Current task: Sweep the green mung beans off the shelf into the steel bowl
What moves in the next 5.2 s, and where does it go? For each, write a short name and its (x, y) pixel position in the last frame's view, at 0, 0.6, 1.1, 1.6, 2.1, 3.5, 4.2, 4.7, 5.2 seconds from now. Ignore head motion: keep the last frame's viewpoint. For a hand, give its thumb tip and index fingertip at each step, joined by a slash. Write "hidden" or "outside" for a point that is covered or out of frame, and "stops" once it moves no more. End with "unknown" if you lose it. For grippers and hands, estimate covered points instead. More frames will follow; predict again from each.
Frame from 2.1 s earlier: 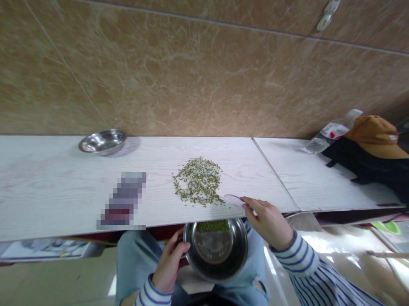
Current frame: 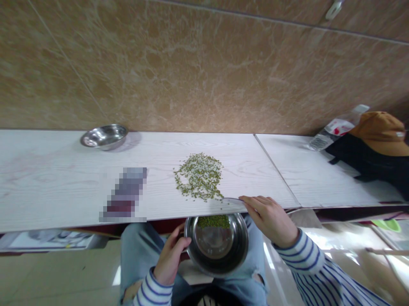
clear plastic scraper: (233, 203) (229, 205) (229, 205) (233, 202) (229, 205) (241, 193) (232, 196) stops
right hand: (246, 203)/(238, 199) (243, 204)/(234, 200) (245, 205)/(235, 201) (247, 203)/(238, 200) (244, 204)/(235, 202) (254, 195)/(247, 191) (245, 196)/(237, 193) stops

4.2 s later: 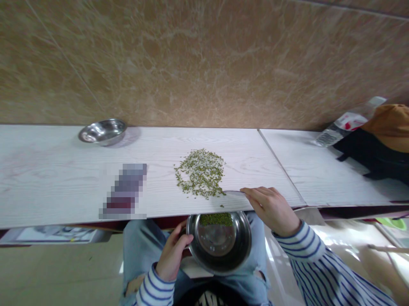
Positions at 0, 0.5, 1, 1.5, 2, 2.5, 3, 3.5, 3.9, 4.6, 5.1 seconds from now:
clear plastic scraper: (235, 195) (236, 195) (236, 196) (236, 195) (235, 193) (234, 191) (232, 192) (237, 198) (239, 200) stops
right hand: (248, 194)/(240, 191) (251, 196)/(242, 193) (251, 195)/(242, 193) (250, 194)/(242, 191) (250, 192)/(242, 189) (247, 191)/(239, 188) (246, 192)/(238, 190) (251, 196)/(243, 195) (254, 200)/(245, 197) (253, 200)/(245, 198) (253, 204)/(245, 199)

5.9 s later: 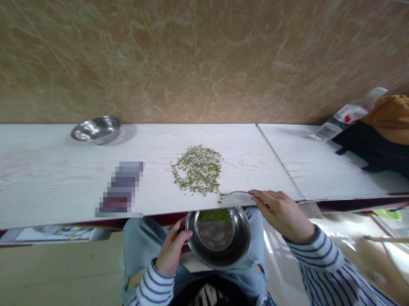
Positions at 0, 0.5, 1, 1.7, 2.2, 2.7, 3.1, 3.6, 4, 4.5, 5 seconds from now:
large steel bowl: (217, 236) (217, 236) (217, 236) (217, 235) (217, 235) (215, 234) (212, 233) (192, 234) (175, 234) (178, 235) (198, 236)
clear plastic scraper: (240, 196) (238, 197) (239, 192) (238, 197) (237, 196) (235, 197) (233, 186) (169, 175) (119, 181) (140, 169) (238, 175)
left hand: (191, 229)/(190, 218) (191, 230)/(190, 218) (192, 229)/(191, 218) (192, 229)/(192, 218) (191, 229)/(191, 217) (190, 228)/(189, 217) (185, 228)/(184, 216) (164, 233)/(167, 220) (144, 235)/(149, 224) (148, 234)/(153, 222) (171, 231)/(174, 220)
right hand: (255, 198)/(247, 192) (253, 200)/(245, 195) (254, 194)/(246, 189) (252, 198)/(244, 193) (251, 197)/(243, 193) (249, 198)/(241, 194) (246, 193)/(241, 189) (171, 187)/(172, 186) (132, 188)/(132, 188) (145, 175)/(147, 174) (245, 182)/(246, 179)

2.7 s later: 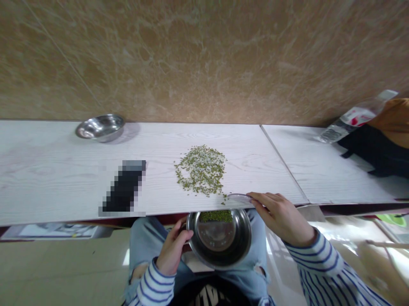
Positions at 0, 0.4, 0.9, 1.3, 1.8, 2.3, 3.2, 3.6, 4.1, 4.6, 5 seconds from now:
large steel bowl: (219, 236) (215, 235) (195, 235) (178, 234) (180, 235) (201, 238) (214, 239) stops
clear plastic scraper: (240, 199) (238, 188) (173, 175) (123, 180) (145, 168) (244, 176) (240, 194) (244, 193) (239, 196) (237, 198) (235, 197)
left hand: (193, 229)/(192, 217) (188, 229)/(187, 217) (167, 233)/(169, 220) (147, 235)/(152, 223) (150, 233)/(156, 221) (174, 232)/(176, 220) (189, 230)/(190, 218) (187, 230)/(189, 218) stops
right hand: (254, 200)/(245, 196) (251, 195)/(246, 191) (175, 188)/(177, 187) (136, 187)/(136, 187) (150, 174)/(152, 174) (251, 184)/(251, 182) (251, 197)/(244, 192) (257, 197)/(249, 192) (252, 199)/(246, 194) (250, 199)/(243, 195) (248, 197)/(241, 193)

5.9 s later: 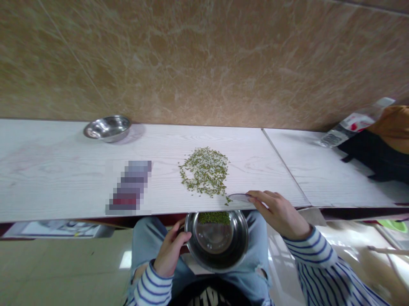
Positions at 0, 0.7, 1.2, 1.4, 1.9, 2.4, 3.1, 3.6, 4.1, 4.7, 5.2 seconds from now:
large steel bowl: (216, 239) (216, 239) (217, 239) (217, 239) (218, 240) (220, 243) (221, 247) (219, 245) (218, 243) stops
clear plastic scraper: (240, 198) (239, 197) (239, 200) (238, 201) (236, 201) (233, 204) (231, 210) (234, 201) (240, 196) (241, 186) (234, 187)
right hand: (251, 198)/(245, 194) (251, 197)/(244, 193) (251, 200)/(244, 197) (251, 200)/(243, 197) (249, 201)/(241, 197) (245, 205)/(237, 200) (245, 210)/(237, 205) (246, 201)/(239, 197) (252, 196)/(244, 192) (254, 189)/(248, 184) (244, 190)/(238, 185)

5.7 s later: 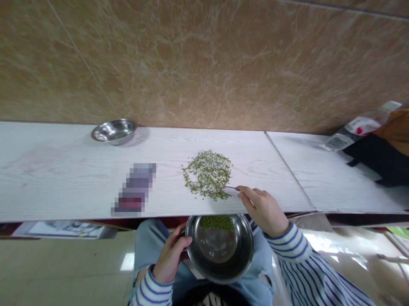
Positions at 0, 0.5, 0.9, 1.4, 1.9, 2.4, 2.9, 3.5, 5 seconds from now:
clear plastic scraper: (231, 191) (231, 192) (230, 196) (231, 197) (231, 198) (230, 200) (235, 209) (234, 202) (229, 205)
right hand: (241, 194)/(235, 189) (241, 195)/(235, 190) (241, 199)/(234, 195) (241, 199)/(235, 195) (243, 201)/(237, 197) (243, 203)/(236, 198) (249, 211)/(241, 206) (247, 205)/(240, 200) (242, 206)/(235, 201)

